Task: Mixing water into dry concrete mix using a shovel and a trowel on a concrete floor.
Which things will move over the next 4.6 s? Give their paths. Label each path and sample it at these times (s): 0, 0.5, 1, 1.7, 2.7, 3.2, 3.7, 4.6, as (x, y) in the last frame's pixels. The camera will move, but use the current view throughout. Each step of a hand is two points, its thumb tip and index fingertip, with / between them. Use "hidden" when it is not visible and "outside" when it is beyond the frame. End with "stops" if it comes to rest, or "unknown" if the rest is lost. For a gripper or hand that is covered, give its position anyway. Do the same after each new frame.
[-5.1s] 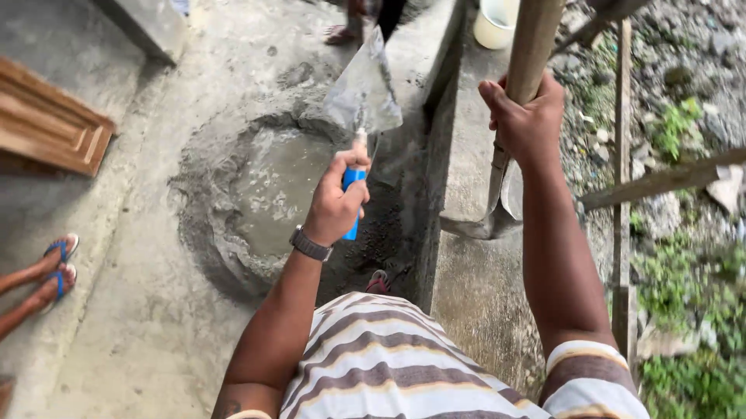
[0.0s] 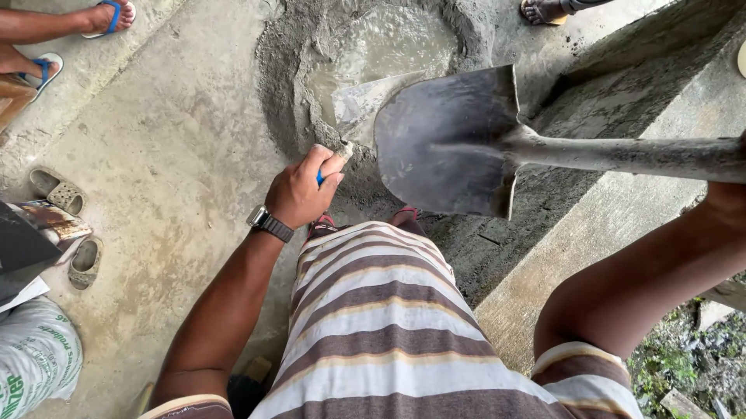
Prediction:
blue-handled trowel: (353, 126) (351, 110) (354, 123) (451, 68) (623, 214) (611, 232) stops
wooden-handled metal shovel: hidden hidden hidden (583, 183) outside (685, 277) (561, 152) (243, 165)
left hand: (338, 177)/(327, 161) (339, 164)/(327, 153) (351, 173)/(337, 166) (425, 125)/(409, 126) (602, 237)/(591, 221) (468, 257)/(461, 249) (348, 266)/(339, 259) (284, 295)/(266, 270)

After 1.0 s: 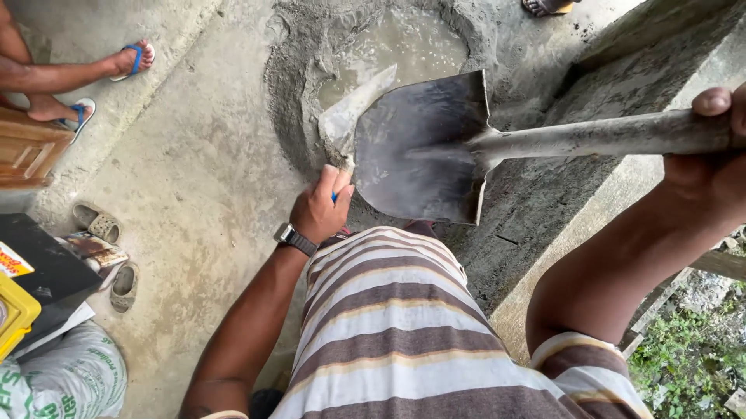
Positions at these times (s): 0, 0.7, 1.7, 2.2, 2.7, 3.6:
blue-handled trowel: (345, 137) (422, 79) (642, 204) (630, 223) stops
wooden-handled metal shovel: hidden (577, 178) outside (706, 268) (555, 147) (251, 185)
left hand: (348, 186)/(335, 180) (406, 136)/(393, 137) (620, 229)/(609, 213) (476, 260)/(470, 252) (357, 276)/(349, 269) (296, 307)/(280, 283)

